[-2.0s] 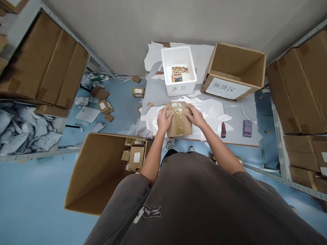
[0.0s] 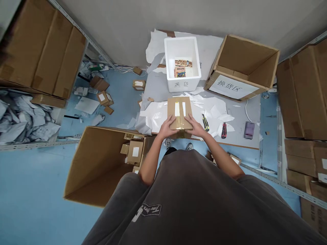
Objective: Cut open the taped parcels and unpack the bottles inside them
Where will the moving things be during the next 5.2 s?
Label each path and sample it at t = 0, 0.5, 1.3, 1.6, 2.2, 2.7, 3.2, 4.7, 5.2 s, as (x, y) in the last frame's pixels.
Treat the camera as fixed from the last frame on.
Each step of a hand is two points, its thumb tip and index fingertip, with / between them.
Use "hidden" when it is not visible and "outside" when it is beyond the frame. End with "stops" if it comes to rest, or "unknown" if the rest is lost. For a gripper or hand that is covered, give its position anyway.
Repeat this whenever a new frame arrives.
yellow and black utility knife: (205, 122) (205, 122) (205, 122) (205, 123) (204, 123) (192, 102) (180, 102) (193, 129) (195, 134)
left hand: (178, 130)/(176, 117) (174, 113)/(167, 102) (175, 114)/(168, 103) (183, 131)/(179, 114) unknown
right hand: (185, 131)/(184, 117) (184, 112)/(187, 101) (181, 109)/(183, 100) (194, 118)/(195, 110) (204, 123)/(205, 121) (191, 106)/(193, 98) (178, 104)/(179, 98) (191, 131)/(189, 124) (194, 137)/(192, 127)

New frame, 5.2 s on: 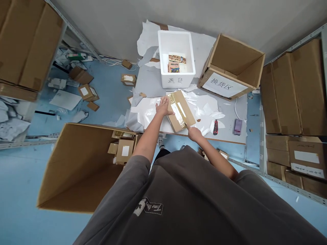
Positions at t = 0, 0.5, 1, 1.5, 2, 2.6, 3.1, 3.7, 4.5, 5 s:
taped cardboard parcel with white labels: (179, 110) (180, 110) (175, 113) (173, 117) (172, 117) (172, 120) (170, 119) (171, 120) (171, 121) (173, 118)
yellow and black utility knife: (190, 130) (196, 132) (196, 136) (194, 127) (195, 135) (198, 127) (199, 126) (197, 121) (202, 117) (193, 110)
right hand: (188, 134)/(186, 123) (195, 135)/(194, 128) (192, 130)/(193, 132) (192, 126)/(193, 126) (189, 131)/(189, 134) (195, 126)/(194, 124) (195, 127)/(194, 125) (193, 121)/(192, 120) (199, 115)/(198, 117) (185, 110)/(191, 110)

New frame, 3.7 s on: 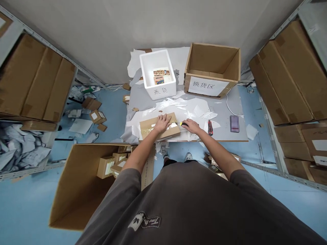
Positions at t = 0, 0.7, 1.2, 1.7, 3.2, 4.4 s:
taped cardboard parcel with white labels: (160, 127) (160, 129) (162, 125) (165, 122) (165, 125) (164, 125)
yellow and black utility knife: (185, 125) (189, 119) (180, 115) (183, 119) (186, 121) (194, 134)
left hand: (171, 123)/(171, 116) (172, 123)/(171, 117) (156, 126)/(151, 120) (159, 137)/(166, 128) (178, 138)/(179, 124) (176, 126)/(177, 115)
right hand: (182, 125)/(181, 124) (186, 119)/(186, 120) (173, 115)/(179, 115) (175, 124)/(182, 122) (179, 119)/(184, 119) (192, 128)/(192, 134)

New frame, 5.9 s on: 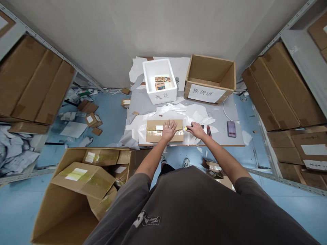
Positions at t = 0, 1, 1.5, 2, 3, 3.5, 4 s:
taped cardboard parcel with white labels: (165, 131) (162, 129) (165, 131) (161, 128) (161, 124) (162, 125) (164, 126)
yellow and black utility knife: (190, 129) (184, 124) (178, 136) (167, 132) (170, 134) (167, 120) (160, 117)
left hand: (178, 129)/(178, 123) (154, 132)/(149, 128) (163, 137)/(154, 131) (153, 134)/(155, 136) unknown
right hand: (188, 130)/(187, 127) (175, 121)/(180, 121) (174, 129)/(176, 131) (162, 131)/(163, 129) (166, 129)/(166, 131) (164, 118)/(164, 118) (158, 115)/(160, 114)

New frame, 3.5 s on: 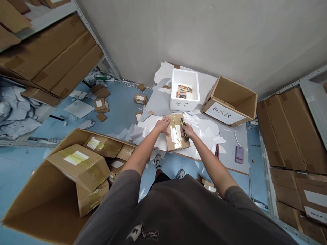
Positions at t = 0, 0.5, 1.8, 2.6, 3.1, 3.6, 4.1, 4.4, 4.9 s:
yellow and black utility knife: (184, 129) (177, 123) hidden (199, 151) (199, 143) (197, 141) (199, 149) (200, 156) (200, 146)
left hand: (173, 136)/(172, 119) (175, 138)/(172, 120) (177, 138)/(171, 120) (179, 145)/(188, 138) (183, 151)/(187, 139) (184, 151)/(189, 139) (183, 152)/(189, 138) (186, 151)/(190, 138) (188, 140)/(190, 130)
right hand: (182, 125)/(182, 126) (175, 120)/(177, 121) unknown

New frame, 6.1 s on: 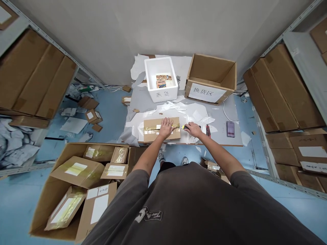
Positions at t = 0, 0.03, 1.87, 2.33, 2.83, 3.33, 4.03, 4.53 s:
taped cardboard parcel with white labels: (162, 130) (162, 130) (157, 124) (154, 125) stops
yellow and black utility knife: (187, 127) (187, 128) hidden (173, 114) (177, 127) (180, 128) (179, 137) hidden
left hand: (175, 130)/(174, 121) (175, 130)/(174, 121) (154, 138)/(161, 135) (165, 139)/(166, 125) (167, 137)/(166, 122) (167, 138)/(167, 122) (166, 138)/(166, 123) (166, 127)/(168, 114)

